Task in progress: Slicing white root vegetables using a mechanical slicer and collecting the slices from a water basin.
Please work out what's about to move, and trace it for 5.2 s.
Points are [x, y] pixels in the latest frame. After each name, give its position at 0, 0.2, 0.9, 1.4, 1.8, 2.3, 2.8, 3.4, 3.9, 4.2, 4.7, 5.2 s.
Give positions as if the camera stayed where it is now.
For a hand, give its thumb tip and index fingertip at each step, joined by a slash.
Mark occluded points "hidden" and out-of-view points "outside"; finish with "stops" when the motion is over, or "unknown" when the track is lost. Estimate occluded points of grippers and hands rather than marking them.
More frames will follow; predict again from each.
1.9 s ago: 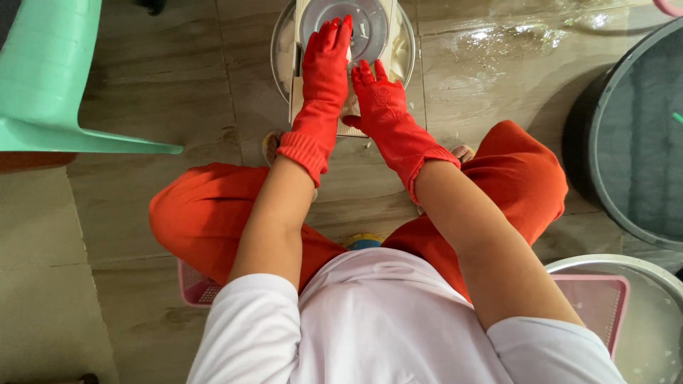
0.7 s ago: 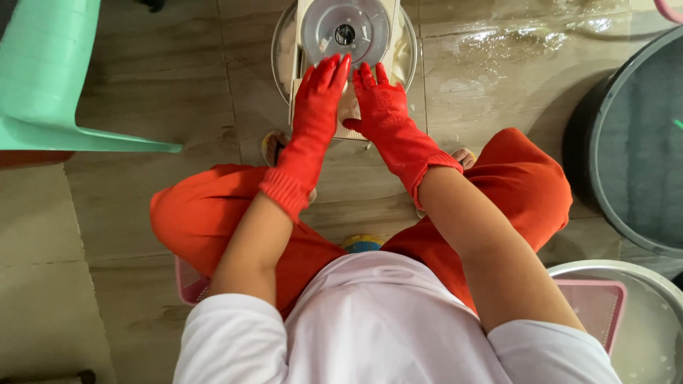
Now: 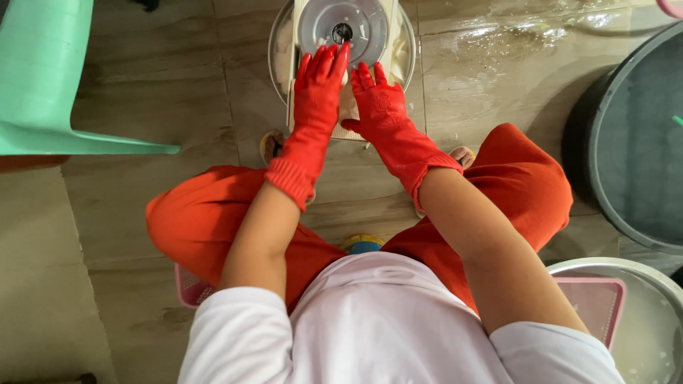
short white root vegetable stub: [344, 78] [346, 57] [339, 96] [340, 97] [342, 78] [342, 74] [343, 74] [338, 94] [340, 92] [345, 53] stops
left hand: [334, 80]/[345, 45] [336, 62]/[345, 20] [330, 99]/[340, 70] [330, 100]/[340, 71] [336, 83]/[341, 46] [336, 83]/[340, 43] [336, 80]/[342, 42] [331, 100]/[337, 67] [334, 97]/[339, 64] [331, 63]/[342, 23] [337, 62]/[342, 24] [336, 67]/[340, 25]

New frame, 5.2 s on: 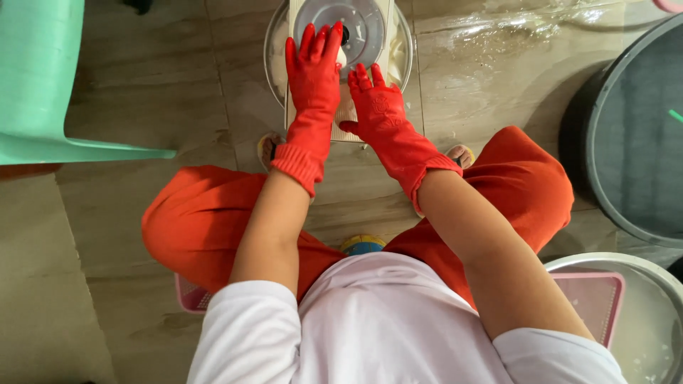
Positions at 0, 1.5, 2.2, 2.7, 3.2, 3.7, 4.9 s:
short white root vegetable stub: [340, 58] [344, 68] [340, 74] [338, 69] [340, 67] [341, 63] [338, 103]
left hand: [333, 67]/[338, 25] [339, 75]/[342, 38] [332, 83]/[337, 43] [328, 77]/[335, 35] [331, 76]/[337, 33] [333, 71]/[337, 32] [334, 110]/[337, 74]

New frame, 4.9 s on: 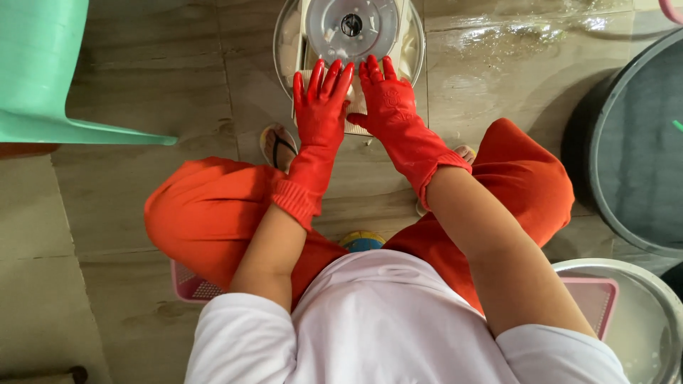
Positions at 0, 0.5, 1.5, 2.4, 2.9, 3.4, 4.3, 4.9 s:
short white root vegetable stub: [350, 94] [348, 93] [345, 89] [352, 55] [352, 51] [344, 59] stops
left hand: [344, 102]/[350, 65] [343, 101]/[348, 66] [342, 99]/[346, 61] [347, 66]/[351, 23] [349, 65]/[352, 24] [322, 15]/outside [363, 14]/outside [356, 54]/[371, 33]
right hand: [346, 120]/[361, 62] [347, 119]/[363, 61] [347, 120]/[363, 63] [348, 121]/[364, 62] [347, 121]/[363, 63] [367, 55]/[409, 47] [361, 57]/[411, 42] [362, 58]/[411, 42]

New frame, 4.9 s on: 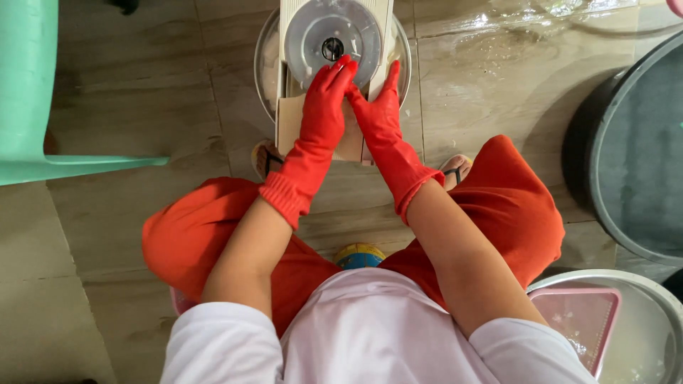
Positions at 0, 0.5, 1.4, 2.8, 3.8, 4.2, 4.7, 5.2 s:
left hand: [339, 84]/[354, 62] [342, 84]/[347, 63] [310, 37]/[314, 4] [349, 97]/[333, 68] [346, 55]/[327, 25] [347, 74]/[328, 42] [347, 59]/[327, 28] [346, 53]/[324, 22]

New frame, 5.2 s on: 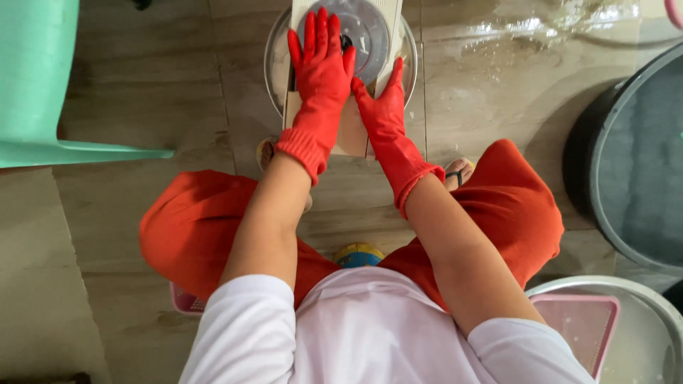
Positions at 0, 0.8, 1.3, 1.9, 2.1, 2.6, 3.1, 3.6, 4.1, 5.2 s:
left hand: [353, 53]/[333, 22] [352, 89]/[337, 58] [344, 48]/[331, 22] [351, 58]/[333, 27] [347, 37]/[331, 10] [345, 128]/[351, 99] [337, 145]/[350, 130] [191, 118]/[195, 108] [195, 258]/[198, 255] [202, 234]/[196, 226]
right hand: [353, 81]/[401, 61] [353, 83]/[400, 62] [353, 80]/[401, 59] [355, 84]/[405, 63] [357, 84]/[406, 62] [348, 126]/[395, 91] [359, 116]/[385, 89] [371, 121]/[392, 94] [365, 122]/[383, 95] [365, 125]/[381, 94]

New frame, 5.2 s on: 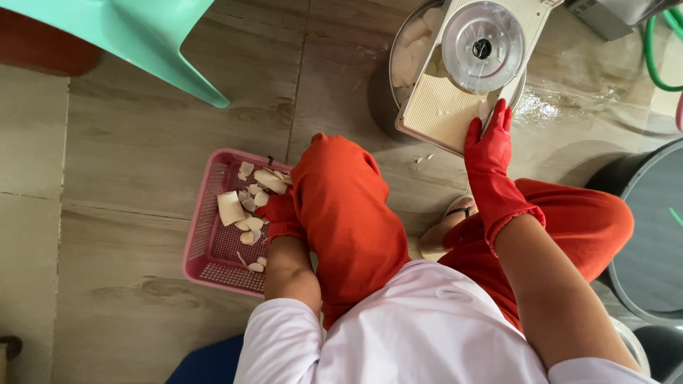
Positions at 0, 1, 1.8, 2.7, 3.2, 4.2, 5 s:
long peeled white root vegetable: hidden [231, 148] [534, 114] [540, 118] [544, 159] [644, 85] [629, 254]
left hand: [304, 184]/[289, 176] [237, 176]/[236, 163] [568, 143]/[576, 97] [564, 112]/[563, 98] [558, 149]/[566, 157] [590, 68]/[589, 60] [483, 115]/[479, 77]
right hand: [477, 123]/[504, 99] [466, 119]/[500, 95] [471, 124]/[508, 103] [467, 126]/[506, 102] [460, 124]/[501, 101] outside [642, 270]/[630, 276]

